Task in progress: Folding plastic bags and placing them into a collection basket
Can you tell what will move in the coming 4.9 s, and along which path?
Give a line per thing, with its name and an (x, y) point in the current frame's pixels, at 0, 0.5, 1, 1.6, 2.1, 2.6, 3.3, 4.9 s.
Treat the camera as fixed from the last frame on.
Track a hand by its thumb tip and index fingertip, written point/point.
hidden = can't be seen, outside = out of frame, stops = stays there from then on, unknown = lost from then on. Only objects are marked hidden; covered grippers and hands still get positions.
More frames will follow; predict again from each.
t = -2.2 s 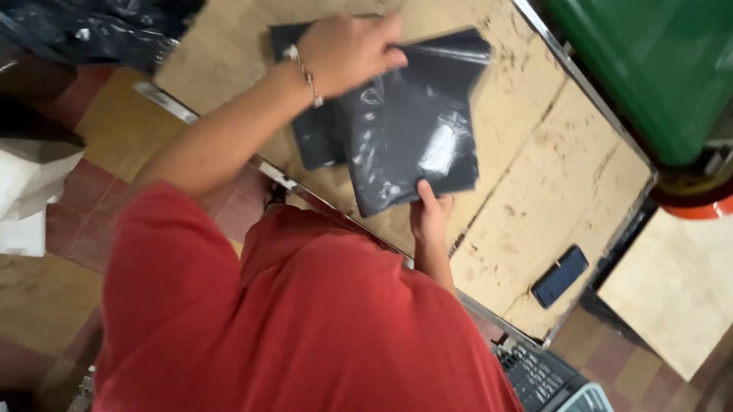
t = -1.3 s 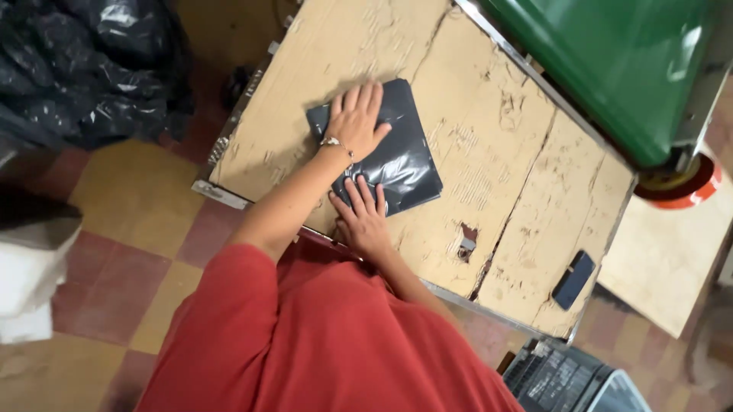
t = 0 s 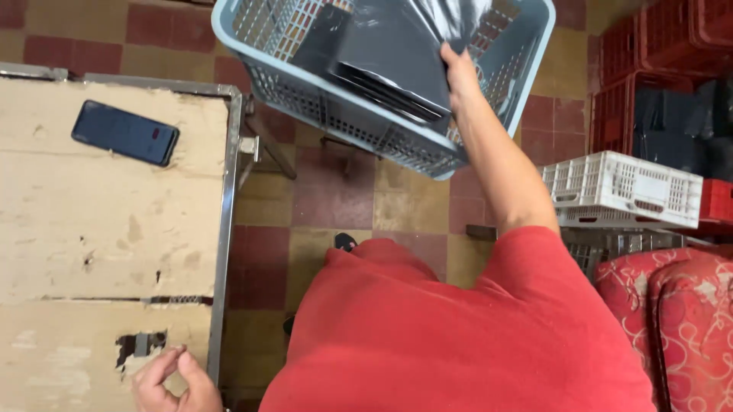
black plastic bag: (401, 55) (415, 95) (411, 93) (411, 93) hidden hidden hidden hidden
left hand: (176, 351)/(172, 354) (199, 319)/(190, 317) (190, 327)/(186, 329) (165, 389)/(161, 392) outside outside outside outside
right hand: (439, 46)/(443, 44) (435, 113)/(441, 113) (437, 92)/(438, 95) (358, 56)/(358, 45) (157, 342)/(121, 336) (128, 374)/(99, 352) outside outside

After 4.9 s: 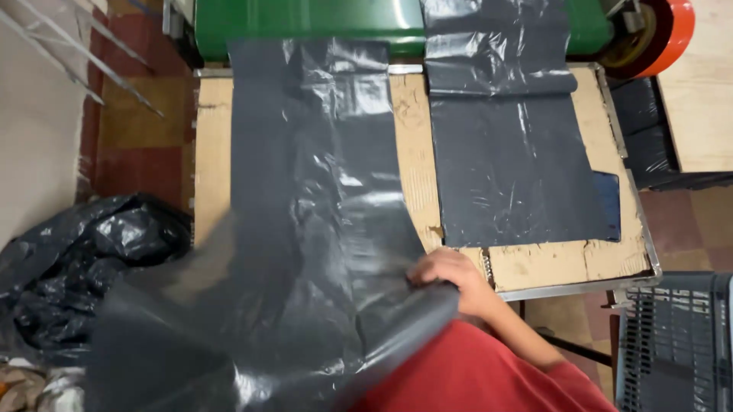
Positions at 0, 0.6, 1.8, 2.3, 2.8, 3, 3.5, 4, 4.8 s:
black plastic bag: (304, 235) (329, 178) (334, 185) (331, 185) (341, 235) (345, 225) (345, 224) (340, 247) (331, 246)
left hand: (240, 381)/(214, 372) (275, 218)/(252, 224) (360, 213)/(347, 180) (292, 173)/(317, 173) (273, 214)/(248, 207) (318, 211)/(271, 192) (335, 224)/(316, 189) (329, 333)/(320, 328) (344, 238)/(322, 207)
right hand: (418, 291)/(418, 286) (401, 172)/(403, 170) (376, 122)/(377, 83) (367, 118)/(370, 107) (404, 265)/(400, 239) (352, 232)/(347, 202) (348, 226)/(354, 189) (333, 325)/(327, 303) (506, 209)/(515, 201)

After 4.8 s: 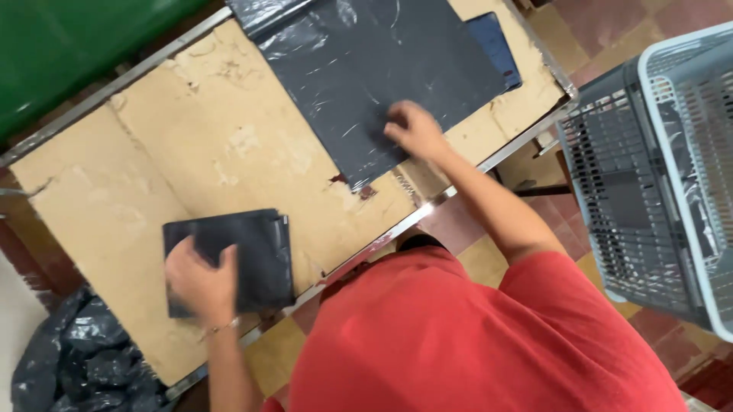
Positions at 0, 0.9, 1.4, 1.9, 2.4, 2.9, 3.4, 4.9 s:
black plastic bag: (372, 74) (373, 33) (453, 110) (336, 34) (349, 67) (356, 57) (363, 60) (429, 115)
left hand: (239, 246)/(194, 234) (362, 143)/(368, 127) (374, 334)/(380, 325) (139, 44)/(170, 41) (268, 81)/(258, 93) (372, 73)/(353, 49) (277, 62)/(307, 61) (372, 115)/(376, 120)
right hand: (383, 125)/(389, 110) (448, 28)/(437, 7) (687, 69)/(657, 84) outside outside outside outside (471, 143)/(463, 150)

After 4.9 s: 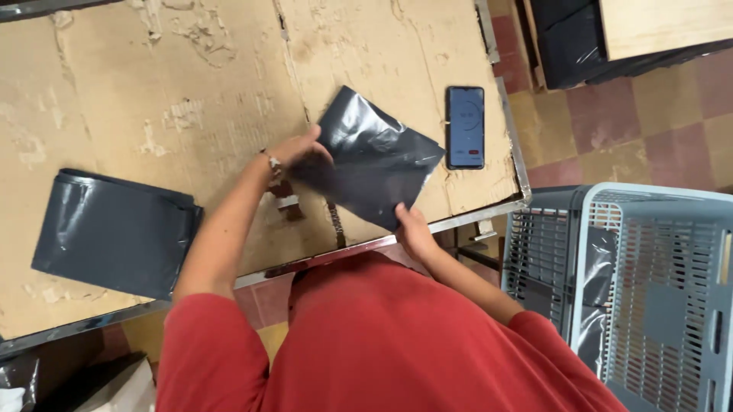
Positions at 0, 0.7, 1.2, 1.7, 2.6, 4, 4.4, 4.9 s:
black plastic bag: (114, 235) (114, 235) hidden hidden (209, 295) hidden hidden hidden
black plastic bag: (369, 158) (372, 179) (142, 218) (128, 233) (213, 264) (571, 263) (592, 280) (592, 280)
left hand: (312, 137)/(320, 142) (328, 181)/(312, 175) (46, 226)/(18, 240) (82, 221)/(35, 199) (190, 273)/(181, 258) (393, 260)/(390, 256) (335, 258)/(332, 256) (202, 275)/(204, 270)
right hand: (395, 200)/(388, 204) (387, 202)/(394, 193) (174, 244)/(175, 229) (132, 280)/(126, 247) (250, 285)/(247, 257) (547, 281)/(543, 289) (655, 290)/(677, 295) (366, 201)/(374, 185)

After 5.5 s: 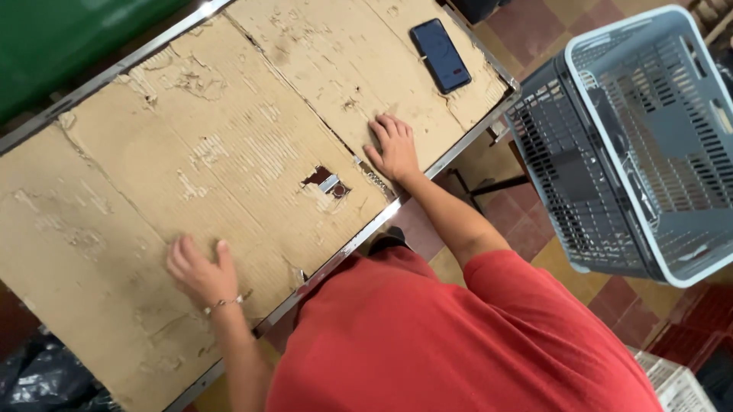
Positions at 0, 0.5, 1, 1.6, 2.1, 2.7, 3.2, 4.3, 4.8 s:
black plastic bag: hidden hidden hidden outside outside (86, 288) (146, 233) (157, 203) (141, 206)
black plastic bag: hidden hidden hidden outside outside (298, 35) stops
left hand: (225, 245)/(192, 238) (224, 245)/(200, 236) (169, 185)/(160, 183) (59, 111)/(79, 115) (34, 142)/(72, 150) outside/(178, 397) (78, 281)/(29, 286) (221, 211)/(177, 196) (142, 202)/(148, 205)
right hand: (362, 147)/(368, 122) (362, 147)/(366, 122) (303, 95)/(302, 84) outside (258, 2)/(262, 16) (251, 203)/(236, 194) (251, 164)/(254, 145) (167, 104)/(186, 80) (118, 103)/(115, 91)

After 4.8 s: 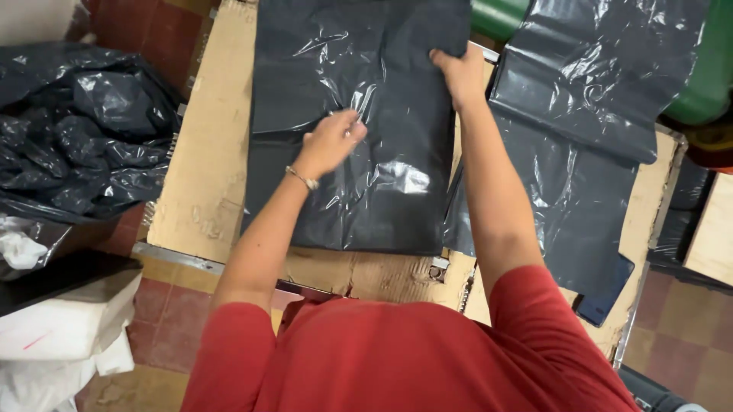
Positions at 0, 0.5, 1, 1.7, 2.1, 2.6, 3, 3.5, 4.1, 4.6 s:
black plastic bag: (353, 126) (342, 191) (348, 200) (356, 238) (375, 221) (346, 215) stops
black plastic bag: (578, 137) (578, 137) (578, 137) (578, 137) (578, 137) (536, 184) (573, 160) (607, 143) (602, 298) (561, 247)
left hand: (358, 126)/(355, 129) (253, 113)/(261, 114) (367, 190)/(360, 151) (330, 278)/(320, 268) (316, 193)/(304, 183) (471, 241)/(469, 203) (492, 266)/(497, 218) (491, 276)/(496, 222) (457, 378)/(464, 382) (552, 174)/(560, 163)
right hand: (432, 57)/(439, 45) (427, 223)/(423, 219) (358, 191)/(372, 154) (330, 302)/(325, 282) (405, 254)/(397, 256) (596, 218)/(634, 225) (598, 215)/(620, 214) (613, 239)/(653, 215) outside/(685, 373) (703, 295)/(707, 294)

